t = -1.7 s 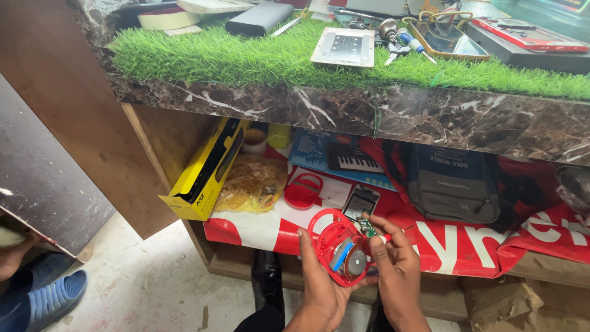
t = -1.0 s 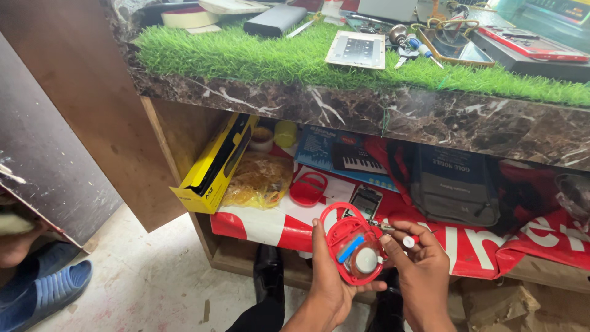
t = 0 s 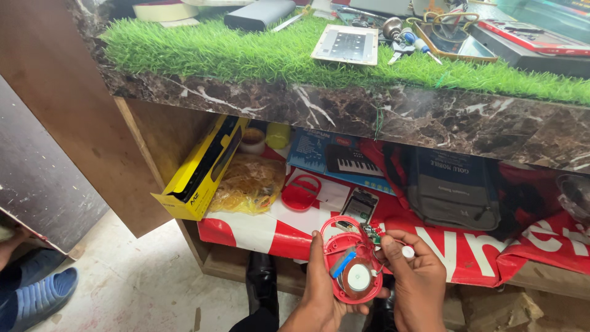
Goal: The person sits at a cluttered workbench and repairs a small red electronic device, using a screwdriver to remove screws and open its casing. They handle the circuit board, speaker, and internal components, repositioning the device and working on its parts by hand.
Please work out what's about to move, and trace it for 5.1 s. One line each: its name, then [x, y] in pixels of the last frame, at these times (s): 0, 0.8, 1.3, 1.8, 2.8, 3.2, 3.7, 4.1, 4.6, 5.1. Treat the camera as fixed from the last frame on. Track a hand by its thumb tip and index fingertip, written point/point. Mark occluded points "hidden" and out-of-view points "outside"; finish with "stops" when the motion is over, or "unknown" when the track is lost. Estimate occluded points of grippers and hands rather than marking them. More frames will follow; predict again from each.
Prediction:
red speaker casing with wired components: [350, 260] [352, 253] [338, 245] [324, 239] [326, 239] [332, 242] [335, 244] [344, 248] [350, 250] [349, 249]
small red and cream screwdriver: [408, 252] [414, 248] [413, 246] [393, 247] [381, 246] [408, 248] [405, 247] [396, 249] [404, 247] [402, 245]
small green circuit board: [372, 234] [375, 230] [365, 223] [347, 217] [353, 226] [355, 225] [362, 224] [371, 229] [377, 235] [379, 235]
left hand: [313, 233]/[371, 246] [349, 247]/[370, 242] [351, 245]/[359, 237] [330, 242]/[339, 230] [327, 240]/[345, 235] [333, 241]/[354, 239] [332, 243]/[355, 245] [323, 240]/[364, 241] [343, 246]/[368, 245] [339, 239]/[365, 248]
right hand: [388, 240]/[388, 231] [397, 237]/[393, 229] [376, 247]/[395, 226] [364, 257]/[377, 228] [345, 266]/[353, 238] [381, 245]/[391, 228] [378, 243]/[388, 228] [367, 246]/[379, 233] [372, 247]/[384, 235] [369, 247]/[387, 230]

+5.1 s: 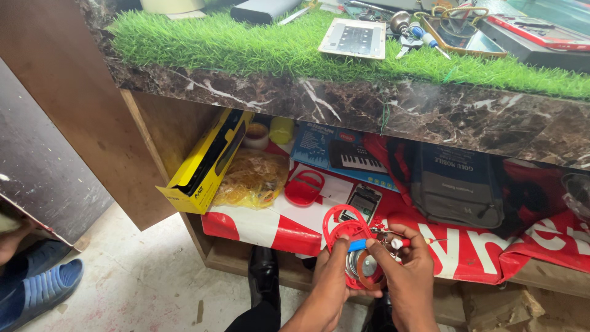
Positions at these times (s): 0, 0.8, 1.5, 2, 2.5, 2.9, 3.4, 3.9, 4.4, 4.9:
small red and cream screwdriver: [406, 243] [407, 246] [406, 239] [408, 236] [412, 237] [418, 238] [415, 238] [408, 241] [415, 241] [409, 240]
small green circuit board: [383, 232] [383, 231] [367, 235] [366, 235] [374, 238] [381, 239] [379, 238] [368, 236] [366, 236] [361, 235]
left hand: [343, 235]/[369, 244] [356, 242]/[365, 240] [353, 239]/[363, 235] [354, 240]/[362, 237] [357, 240]/[361, 231] [363, 244]/[361, 231] [363, 243]/[361, 231] [358, 241]/[360, 233] [360, 252]/[364, 230] [361, 254]/[357, 224]
right hand: [373, 244]/[391, 227] [384, 241]/[392, 230] [374, 252]/[380, 232] [366, 251]/[373, 232] [376, 249]/[380, 236] [383, 249]/[387, 235] [381, 249]/[384, 234] [370, 248]/[376, 234] [369, 249]/[374, 238] [364, 249]/[369, 237]

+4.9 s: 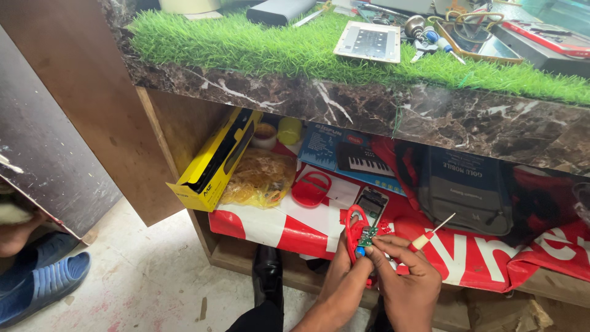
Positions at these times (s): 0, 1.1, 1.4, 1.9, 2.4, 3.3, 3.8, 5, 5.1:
red speaker casing with wired components: [356, 241] [339, 235] [342, 236] [342, 235] [345, 238] [343, 236] [334, 232] [343, 234] [342, 234]
small red and cream screwdriver: [418, 244] [414, 242] [423, 246] [412, 242] [393, 246] [402, 244] [401, 242] [410, 248] [411, 248]
small green circuit board: [368, 237] [340, 226] [342, 227] [339, 226] [346, 232] [358, 224] [362, 228] [379, 230] [378, 230]
left hand: [368, 257]/[365, 226] [332, 233]/[347, 233] [328, 235]/[352, 233] [326, 234]/[361, 231] [337, 244]/[360, 237] [340, 242]/[361, 236] [307, 226]/[342, 220] [305, 224]/[353, 218] [306, 224]/[354, 219]
right hand: [371, 252]/[377, 240] [381, 252]/[385, 229] [383, 254]/[391, 231] [381, 253]/[393, 223] [370, 255]/[379, 226] [377, 250]/[385, 225] [362, 255]/[374, 228] [352, 254]/[375, 238] [353, 253]/[376, 239]

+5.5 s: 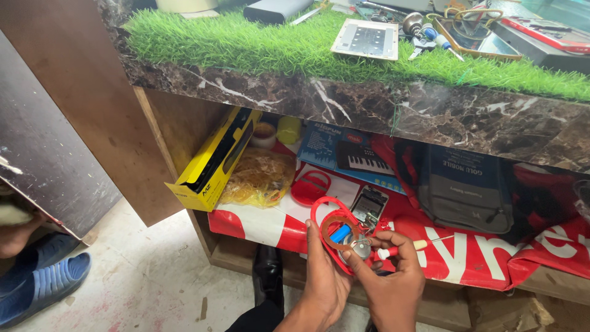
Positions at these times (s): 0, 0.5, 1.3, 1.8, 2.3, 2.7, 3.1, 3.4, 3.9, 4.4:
red speaker casing with wired components: [341, 235] [341, 237] [358, 251] [351, 247] [348, 243] [345, 240] [340, 236] [347, 239] [350, 244] [347, 246]
small red and cream screwdriver: [409, 247] [408, 245] [425, 247] [414, 244] [418, 245] [418, 246] [406, 245] [410, 245] [406, 247] [399, 245]
small green circuit board: [376, 230] [370, 229] [385, 232] [382, 234] [379, 231] [386, 234] [381, 232] [378, 236] [363, 244] [357, 246]
left hand: [306, 225]/[352, 219] [315, 224]/[352, 220] [345, 230]/[372, 239] [341, 231]/[365, 234] [370, 250]/[373, 238] [370, 250]/[371, 240] [370, 248]/[369, 236] [379, 259]/[368, 233] [338, 232]/[359, 232] [320, 226]/[361, 228]
right hand: [349, 253]/[375, 235] [368, 251]/[382, 225] [391, 242]/[410, 225] [390, 248]/[405, 222] [398, 238]/[407, 223] [408, 234]/[400, 229] [387, 243]/[394, 229] [388, 246]/[398, 227] [379, 247]/[390, 228] [368, 251]/[377, 230]

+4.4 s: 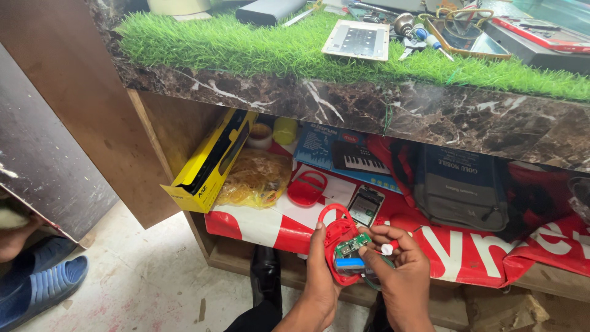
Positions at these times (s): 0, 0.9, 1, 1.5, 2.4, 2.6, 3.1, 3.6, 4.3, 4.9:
small red and cream screwdriver: [395, 243] [418, 243] [419, 243] [404, 245] [402, 245] [402, 245] [402, 241] [402, 241] [394, 245] [395, 244]
small green circuit board: [353, 245] [366, 232] [365, 230] [367, 227] [365, 229] [362, 226] [366, 238] [367, 240] [360, 243] [361, 242]
right hand: [363, 250]/[373, 229] [378, 241]/[384, 236] [379, 242]/[384, 237] [379, 241]/[387, 229] [375, 245]/[378, 232] [373, 243]/[379, 231] [364, 246]/[371, 236] [364, 248]/[373, 240] [358, 249]/[366, 243] [358, 249]/[366, 242]

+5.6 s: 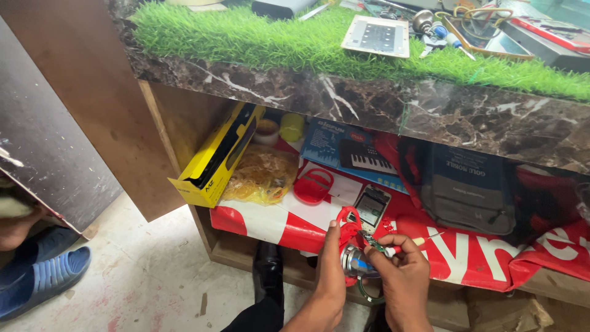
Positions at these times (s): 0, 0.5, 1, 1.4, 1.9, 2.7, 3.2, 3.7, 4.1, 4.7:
small red and cream screwdriver: [407, 246] [408, 245] [410, 247] [411, 245] [409, 244] [400, 243] [398, 244] [396, 245] [390, 245] [395, 244]
small green circuit board: [372, 243] [371, 242] [375, 243] [375, 242] [373, 242] [361, 240] [359, 239] stops
left hand: [328, 225]/[355, 229] [328, 226]/[353, 232] [327, 226]/[360, 234] [328, 225]/[361, 233] [328, 225]/[355, 230] [327, 227]/[352, 230] [328, 226]/[352, 232] [329, 227]/[345, 234] [329, 227]/[342, 235] [328, 226]/[351, 235]
right hand: [369, 248]/[376, 241] [366, 248]/[374, 241] [372, 247]/[379, 238] [373, 247]/[379, 239] [367, 249]/[375, 240] [355, 250]/[365, 240] [359, 247]/[364, 239] [359, 246]/[361, 240] [356, 247]/[358, 242] [364, 248]/[364, 241]

